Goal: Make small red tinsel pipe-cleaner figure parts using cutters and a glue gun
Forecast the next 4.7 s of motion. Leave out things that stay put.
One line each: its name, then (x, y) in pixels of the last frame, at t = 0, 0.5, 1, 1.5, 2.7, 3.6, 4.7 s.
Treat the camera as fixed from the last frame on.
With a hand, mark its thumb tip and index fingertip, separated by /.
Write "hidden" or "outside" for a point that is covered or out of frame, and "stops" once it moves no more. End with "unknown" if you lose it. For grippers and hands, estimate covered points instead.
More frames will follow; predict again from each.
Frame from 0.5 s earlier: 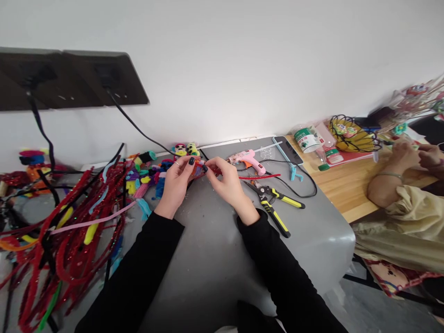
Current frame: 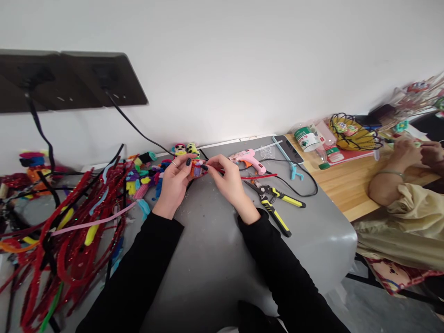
left hand: (194, 160)/(194, 157) (190, 160)/(190, 160) (190, 162)/(189, 164) (192, 164)/(191, 157) (205, 167)/(198, 161) (200, 163)/(195, 159) (191, 161)/(192, 165)

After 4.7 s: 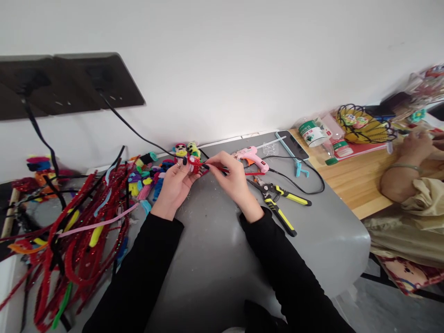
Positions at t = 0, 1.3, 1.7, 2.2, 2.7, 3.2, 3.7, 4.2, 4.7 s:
left hand: (191, 161)/(193, 164) (191, 161)/(198, 163) (191, 159)/(193, 160) (202, 163)/(198, 160) stops
right hand: (207, 164)/(205, 167) (208, 164)/(199, 164) (206, 165)/(199, 167) (205, 167)/(198, 167) (205, 169)/(195, 167) (204, 169)/(195, 166) (206, 168)/(197, 166) (206, 168)/(198, 168) (205, 170)/(197, 170)

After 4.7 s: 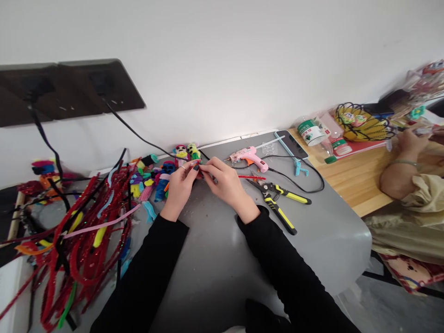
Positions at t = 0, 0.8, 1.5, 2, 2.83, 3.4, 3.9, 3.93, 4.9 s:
small multicoloured pipe-cleaner figure: (196, 166) (198, 168) (204, 175) (205, 175) (206, 173) (203, 171) (201, 171) (201, 171) (197, 169)
red tinsel pipe cleaner: (230, 175) (232, 174) (225, 166) (223, 170) (223, 168) (224, 171) (223, 173) stops
left hand: (198, 165)/(201, 164) (196, 164)/(199, 158) (201, 169)/(205, 165) (201, 171)/(208, 163) (202, 168)/(207, 163) (199, 168)/(199, 154) (197, 165)/(199, 159) (198, 165)/(198, 160) (198, 164)/(195, 162)
right hand: (205, 171)/(197, 170) (205, 168)/(198, 169) (209, 164)/(205, 168) (206, 169)/(207, 169) (205, 164)/(213, 165) (203, 168)/(203, 168) (203, 170)/(204, 169) (203, 170)/(204, 169) (201, 170)/(203, 165)

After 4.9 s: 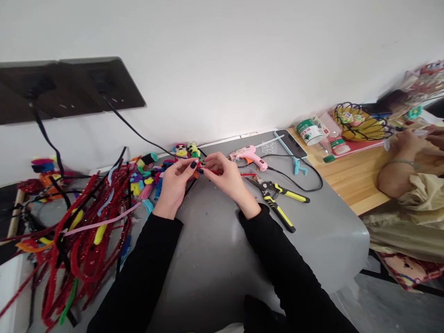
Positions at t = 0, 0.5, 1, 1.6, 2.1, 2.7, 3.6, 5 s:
red tinsel pipe cleaner: (221, 171) (222, 170) (218, 174) (217, 168) (215, 168) (212, 166) (217, 169) (211, 167)
left hand: (198, 163)/(196, 161) (195, 164)/(196, 163) (195, 168)/(200, 168) (197, 160)/(198, 163) (205, 166)/(200, 163) (195, 160)/(195, 160) (199, 161)/(200, 169) (190, 162)/(193, 166)
right hand: (201, 169)/(203, 164) (204, 166)/(207, 168) (199, 174)/(201, 174) (203, 164)/(205, 164) (204, 168)/(201, 165) (204, 169)/(197, 161) (207, 164)/(208, 169) (205, 162)/(208, 166)

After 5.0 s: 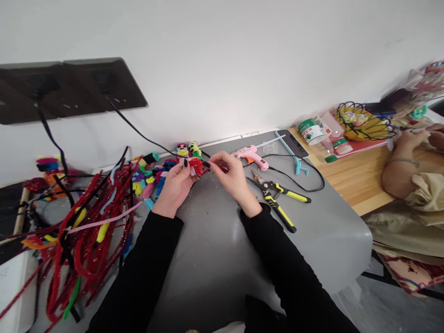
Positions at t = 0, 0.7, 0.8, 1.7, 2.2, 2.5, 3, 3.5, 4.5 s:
left hand: (191, 161)/(195, 166) (196, 160)/(200, 157) (194, 160)/(194, 157) (195, 158)/(193, 161) (196, 160)/(199, 161) (194, 163)/(199, 159) (194, 160)/(201, 158) (193, 157)/(194, 161) (202, 162)/(198, 166)
right hand: (206, 162)/(209, 166) (201, 167)/(203, 167) (202, 166)/(204, 166) (204, 168)/(200, 167) (206, 162)/(206, 166) (200, 165)/(208, 166) (199, 168)/(201, 168) (204, 164)/(207, 168) (206, 172)/(204, 175)

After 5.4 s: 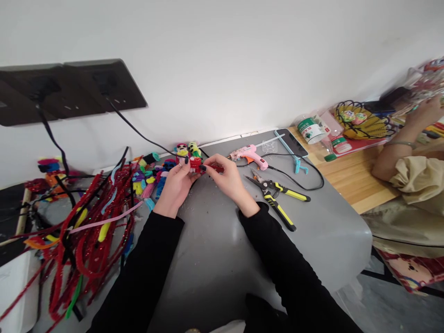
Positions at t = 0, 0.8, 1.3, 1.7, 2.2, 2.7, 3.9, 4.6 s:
small multicoloured pipe-cleaner figure: (195, 165) (196, 162) (197, 165) (198, 166) (202, 166) (205, 166) (201, 165) (201, 164)
left hand: (191, 158)/(193, 164) (194, 159)/(201, 157) (205, 165)/(198, 161) (197, 160)/(194, 160) (199, 160)/(200, 161) (202, 164)/(202, 159) (197, 161)/(197, 160) (198, 161)/(197, 158)
right hand: (203, 165)/(204, 167) (200, 168)/(200, 167) (202, 169)/(202, 170) (201, 169)/(200, 164) (203, 159)/(209, 163) (207, 159)/(213, 160) (204, 169)/(202, 163) (200, 166)/(203, 162)

